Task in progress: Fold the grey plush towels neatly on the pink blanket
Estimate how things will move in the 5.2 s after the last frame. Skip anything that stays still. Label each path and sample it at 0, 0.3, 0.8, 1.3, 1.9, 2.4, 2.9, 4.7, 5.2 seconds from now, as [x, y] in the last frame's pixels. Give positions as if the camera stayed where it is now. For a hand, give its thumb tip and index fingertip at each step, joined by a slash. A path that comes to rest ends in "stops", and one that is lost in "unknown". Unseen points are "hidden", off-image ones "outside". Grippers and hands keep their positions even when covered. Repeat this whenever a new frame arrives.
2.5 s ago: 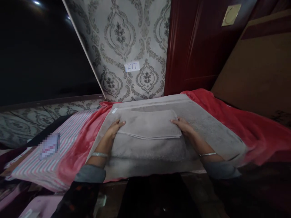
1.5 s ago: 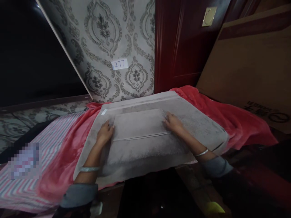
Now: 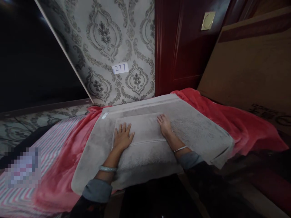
left hand: [133, 133]/[129, 125] [138, 128]/[136, 121] [150, 125]/[146, 119] [122, 131]/[119, 125] [122, 137]/[120, 129] [122, 146]/[127, 137] [130, 153]/[133, 143] [125, 134]/[121, 128] [132, 139]/[130, 129]
right hand: [158, 113]/[158, 108] [169, 115]/[164, 111] [168, 115]/[164, 112] [156, 116]/[156, 112] [154, 135]/[152, 126] [167, 138]/[159, 132] [172, 138]/[161, 134] unknown

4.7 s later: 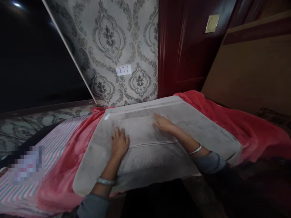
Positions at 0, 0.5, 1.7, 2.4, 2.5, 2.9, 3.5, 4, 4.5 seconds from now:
left hand: [127, 135]/[123, 129] [134, 140]/[132, 131] [136, 151]/[132, 139] [156, 161]/[151, 145] [154, 166]/[149, 147] [124, 168]/[131, 155] [132, 134]/[130, 124] [139, 133]/[137, 125] [138, 131]/[133, 124]

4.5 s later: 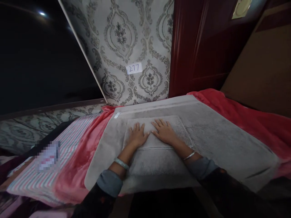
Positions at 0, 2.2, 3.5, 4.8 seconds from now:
right hand: [152, 131]/[152, 123] [175, 123]/[174, 122] [185, 140]/[182, 128] [181, 132]/[181, 130]

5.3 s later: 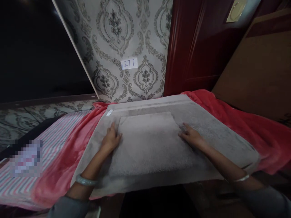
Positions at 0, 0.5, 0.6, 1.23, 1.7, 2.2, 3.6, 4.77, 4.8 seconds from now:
left hand: [121, 133]/[116, 122] [149, 133]/[146, 125] [149, 133]/[146, 125] [138, 122]/[132, 118] [135, 124]/[132, 118] [130, 130]/[128, 123] [135, 171]/[131, 154] [116, 175]/[122, 164] [116, 176]/[121, 164]
right hand: [178, 132]/[179, 124] [152, 133]/[151, 125] [152, 132]/[151, 124] [151, 122]/[153, 116] [152, 122]/[154, 116] [160, 129]/[160, 122] [172, 170]/[168, 152] [194, 168]/[187, 158] [195, 169]/[188, 158]

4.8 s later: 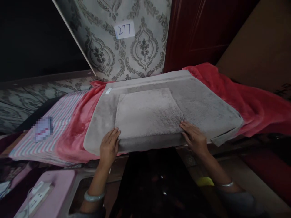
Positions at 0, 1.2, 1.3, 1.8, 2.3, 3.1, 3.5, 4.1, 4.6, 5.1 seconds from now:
left hand: [117, 139]/[121, 132] [164, 120]/[163, 109] [170, 122]/[167, 111] [150, 125]/[143, 114] [140, 109]/[136, 101] [129, 108]/[125, 102] [143, 97]/[142, 92] [129, 98]/[126, 95] [138, 104]/[136, 97] [128, 108]/[123, 102]
right hand: [183, 132]/[178, 125] [181, 101]/[175, 93] [180, 103]/[175, 95] [178, 107]/[172, 98] [170, 91]/[167, 88] [162, 95]/[159, 93] [151, 91]/[151, 86] [150, 97]/[149, 92] stops

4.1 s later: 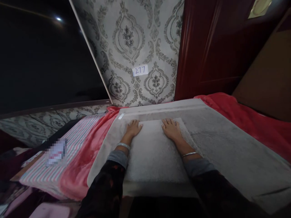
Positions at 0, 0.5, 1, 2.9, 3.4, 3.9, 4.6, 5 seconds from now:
folded grey plush towel: [158, 147] [158, 147] [158, 147] [164, 154] [167, 152] [163, 151] stops
left hand: [142, 125]/[139, 121] [151, 133]/[149, 125] [140, 136]/[135, 129] [133, 140]/[131, 139] [137, 145]/[133, 140] [154, 152]/[150, 140] [151, 147]/[147, 136] [146, 144]/[143, 136]
right hand: [163, 125]/[162, 120] [163, 125]/[162, 119] [163, 124]/[162, 119] [192, 140]/[193, 134] [190, 134]/[189, 125] unknown

